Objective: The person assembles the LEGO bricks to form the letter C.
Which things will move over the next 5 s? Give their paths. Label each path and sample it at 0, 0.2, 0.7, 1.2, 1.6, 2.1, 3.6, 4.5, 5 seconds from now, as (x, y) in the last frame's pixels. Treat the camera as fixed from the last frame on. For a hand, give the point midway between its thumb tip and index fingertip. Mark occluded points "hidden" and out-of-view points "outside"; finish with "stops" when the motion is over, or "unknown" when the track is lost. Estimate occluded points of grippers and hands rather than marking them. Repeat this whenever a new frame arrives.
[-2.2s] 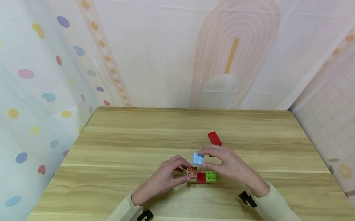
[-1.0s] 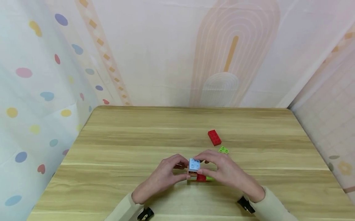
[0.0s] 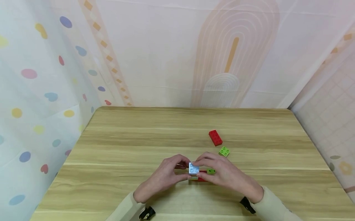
red rectangular brick: (215, 138) (215, 138) (215, 138) (215, 138) (215, 136) (215, 136) (217, 139) (216, 147) (213, 152)
right hand: (187, 170) (187, 170) (188, 166) (204, 140) (206, 134) (204, 135) (208, 138) (206, 146) (203, 152)

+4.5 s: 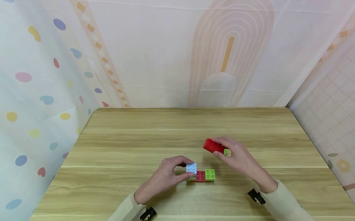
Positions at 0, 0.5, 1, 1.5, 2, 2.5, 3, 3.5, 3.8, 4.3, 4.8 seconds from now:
red rectangular brick: (214, 147) (210, 152) (207, 159) (203, 165) stops
right hand: (203, 146) (200, 152) (196, 158) (192, 165) (191, 169) (191, 167) (201, 160) (211, 153) stops

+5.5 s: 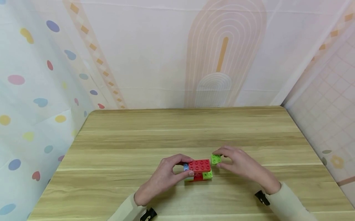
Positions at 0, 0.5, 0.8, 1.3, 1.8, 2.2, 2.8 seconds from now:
lime green square brick: (216, 159) (214, 162) (213, 165) (213, 167) (212, 167) (213, 167) hidden
right hand: (206, 159) (202, 163) (201, 165) stops

